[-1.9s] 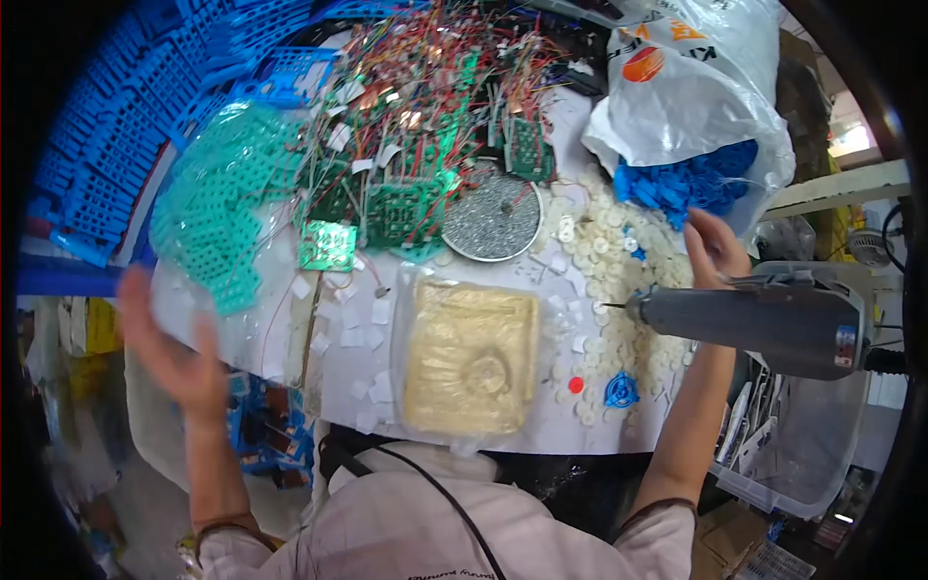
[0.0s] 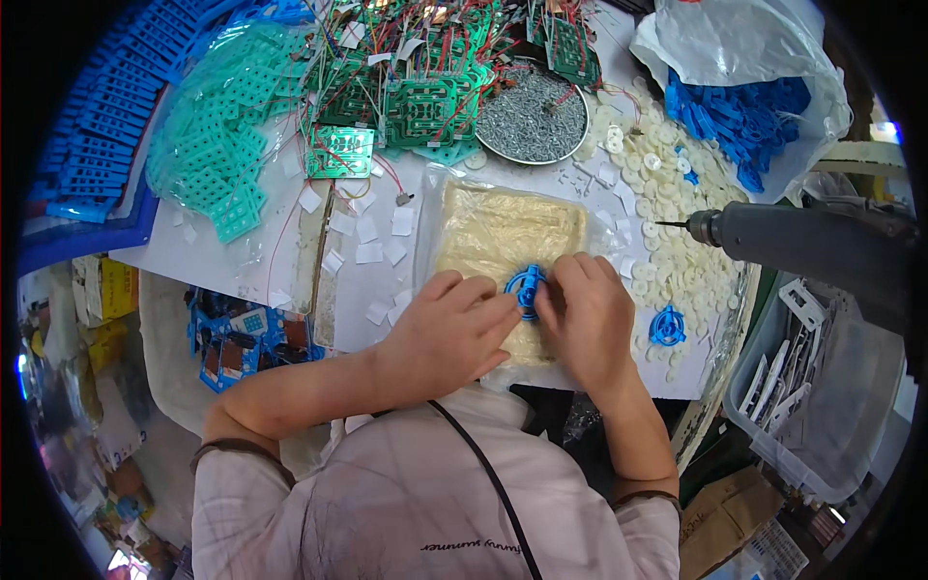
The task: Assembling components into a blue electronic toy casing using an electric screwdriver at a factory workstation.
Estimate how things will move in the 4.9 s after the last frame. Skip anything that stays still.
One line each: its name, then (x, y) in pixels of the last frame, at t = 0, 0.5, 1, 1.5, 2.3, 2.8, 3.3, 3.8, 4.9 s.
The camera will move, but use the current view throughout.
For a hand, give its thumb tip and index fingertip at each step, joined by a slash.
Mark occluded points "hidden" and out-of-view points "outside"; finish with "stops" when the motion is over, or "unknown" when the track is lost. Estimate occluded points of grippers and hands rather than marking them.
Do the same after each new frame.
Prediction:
blue plastic casing frame with keypad holes: hidden hidden hidden hidden (399, 171) (452, 218) (450, 272) (470, 295) (521, 267)
silver printed faceplate: hidden hidden hidden hidden (788, 362) (730, 283) (480, 404) (513, 405) (474, 287)
left hand: (496, 366)/(522, 320) (225, 13)/(220, 15) (301, 19)/(302, 14) unknown
right hand: (546, 287)/(558, 280) (702, 326)/(712, 312) (675, 337)/(681, 327) (708, 347)/(711, 344) (786, 391)/(799, 388) (733, 363)/(784, 350) (577, 409)/(577, 385) (568, 350)/(569, 313) (583, 290)/(558, 246)

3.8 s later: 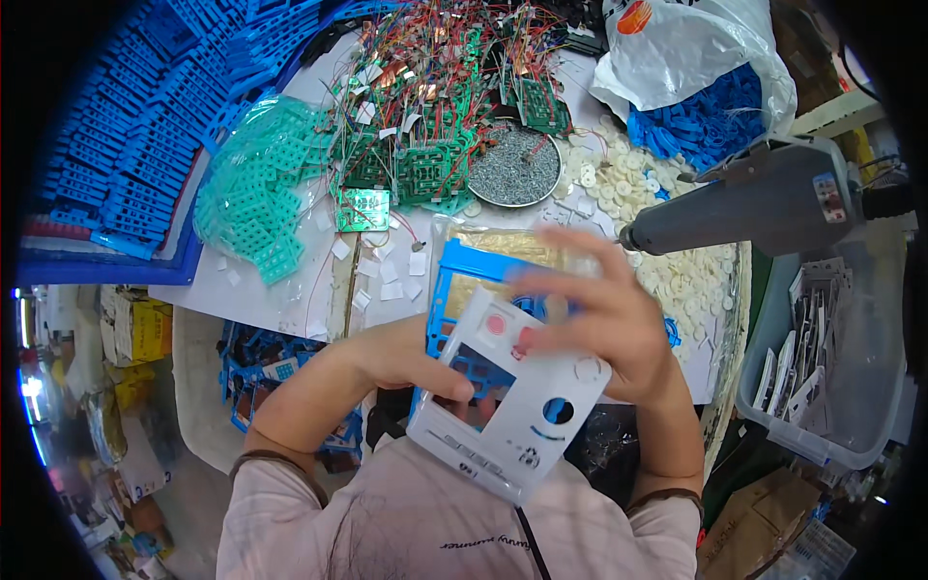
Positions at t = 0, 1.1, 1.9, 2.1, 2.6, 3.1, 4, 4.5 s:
blue plastic casing frame with keypad holes: (471, 312) (511, 288) (480, 288) (470, 294) (463, 296) (447, 301) (447, 293) (481, 281)
silver printed faceplate: (510, 394) (475, 309) (463, 303) (457, 308) (451, 312) (444, 316) (441, 313) (473, 301)
left hand: (465, 394)/(495, 365) (412, 275)/(410, 225) (402, 283)/(394, 236) (396, 281)/(385, 232) (394, 298)/(379, 246) (389, 321)/(371, 257) (369, 302)/(364, 255) (393, 273)/(413, 274)
right hand: (546, 339)/(540, 307) (565, 300)/(543, 269) (492, 328)/(510, 268) (490, 328)/(498, 271) (492, 328)/(495, 274) (490, 321)/(493, 273) (496, 373)/(498, 288) (529, 312)/(520, 287)

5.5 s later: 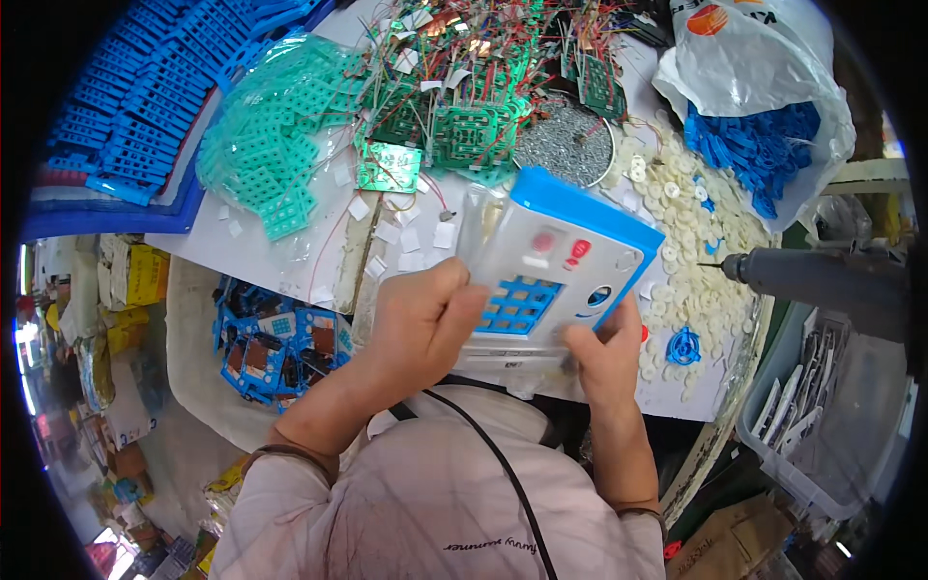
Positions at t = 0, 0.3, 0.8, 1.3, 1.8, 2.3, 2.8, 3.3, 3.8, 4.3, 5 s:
blue plastic casing frame with keypad holes: (558, 268) (606, 278) (540, 282) stops
silver printed faceplate: (544, 287) (580, 310) (539, 288) stops
small white plastic disc: hidden hidden hidden hidden hidden (620, 182) (597, 243) (564, 322) (555, 312) stops
grey electric screwdriver: (826, 284) (826, 284) (826, 284) (826, 284) (826, 284) (826, 284) (826, 284) (826, 284) (826, 284) (826, 284) (772, 297)
left hand: (487, 288)/(458, 309) (518, 327)/(487, 309) (467, 299)/(475, 223) (484, 291)/(478, 223) (513, 357)/(537, 320) (509, 350)/(536, 322) (523, 387)/(513, 384) (523, 346)/(531, 327) (526, 346)/(524, 337) (527, 344)/(534, 329) (557, 149)/(548, 146)
right hand: (560, 326)/(589, 264) (577, 336)/(611, 276) (615, 341)/(651, 271) (571, 324)/(588, 280) (574, 326)/(579, 293) (618, 177)/(623, 175) (543, 384)/(539, 358) (576, 323)/(587, 333) (563, 317)/(580, 323) (556, 313)/(575, 325) (792, 332)/(814, 259)

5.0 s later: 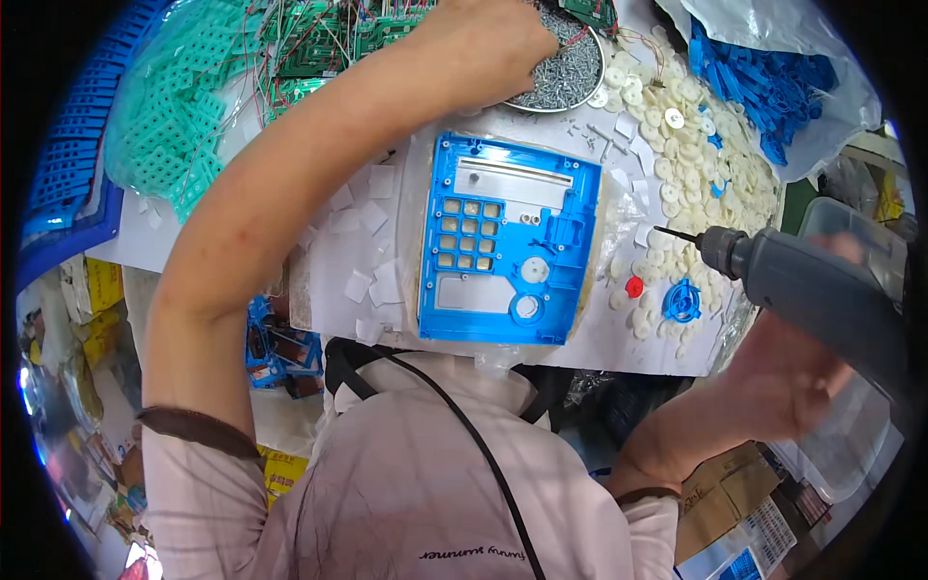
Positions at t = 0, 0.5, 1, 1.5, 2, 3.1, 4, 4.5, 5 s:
grey electric screwdriver: (822, 297) (816, 293) (809, 327) (810, 338) (809, 340) (813, 236) (813, 236) (813, 236) (814, 227)
left hand: (527, 64)/(516, 60) (547, 165)/(553, 147) (489, 322)/(526, 276) (506, 329)/(530, 281) (491, 305)/(525, 274) (493, 313)/(522, 283) (487, 305)/(510, 280) (496, 305)/(497, 293) (522, 71)/(509, 65)
right hand: (837, 348)/(865, 255) (810, 321)/(827, 194) (796, 365)/(820, 253) (804, 383)/(828, 278) (808, 353)/(838, 253) (562, 310)/(565, 277) (632, 382)/(655, 345) (823, 382)/(845, 346) (872, 276)/(860, 135)

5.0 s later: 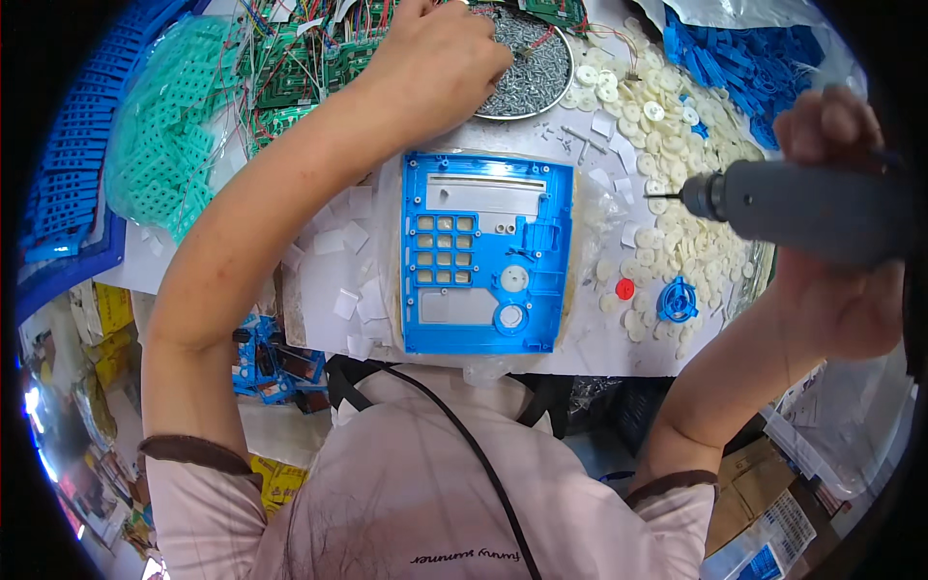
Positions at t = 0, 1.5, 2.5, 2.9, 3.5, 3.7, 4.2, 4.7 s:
grey electric screwdriver: (805, 210) (766, 420) (742, 379) (691, 352) (621, 411) (693, 372) (884, 229) (884, 229)
left hand: (492, 79)/(479, 74) (476, 346)/(503, 297) (497, 345)/(518, 295) (494, 348)/(511, 301) (475, 326)/(485, 307) (468, 321)/(490, 303) (260, 173)/(250, 170) (196, 97)/(179, 95)
right hand: (871, 258)/(843, 99) (701, 479)/(771, 385) (661, 445)/(726, 330) (590, 390)/(637, 286) (516, 363)/(555, 319) (605, 378)/(640, 267) (827, 419)/(880, 402) (717, 360)/(725, 331)

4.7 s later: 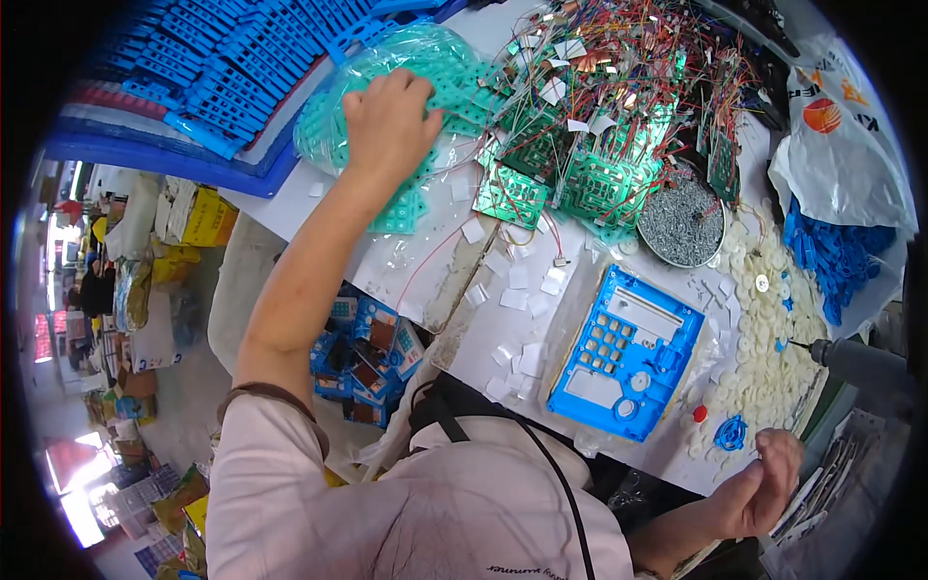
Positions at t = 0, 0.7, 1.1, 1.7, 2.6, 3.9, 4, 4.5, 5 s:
green rubber keypad: hidden (599, 432) (635, 371) (623, 335) (617, 346) (617, 346) (617, 346) hidden hidden
brown-backed circuit board with wires: hidden hidden hidden hidden hidden (581, 95) (568, 145) (568, 333) (591, 348)
left hand: (438, 108)/(424, 96) (564, 410)/(585, 412) (543, 374)/(566, 350) (557, 374)/(587, 366) (574, 201)/(586, 185) (497, 85)/(504, 94) (498, 163)/(510, 175) (486, 347)/(473, 324) (563, 339)/(575, 299)
right hand: (756, 467)/(767, 446) (605, 408)/(584, 369) (630, 397)/(634, 375) (620, 355)/(637, 309) (552, 425)/(598, 343) (565, 390)/(576, 341) (545, 378)/(567, 303) (603, 344)/(608, 315) (640, 344)/(636, 329)

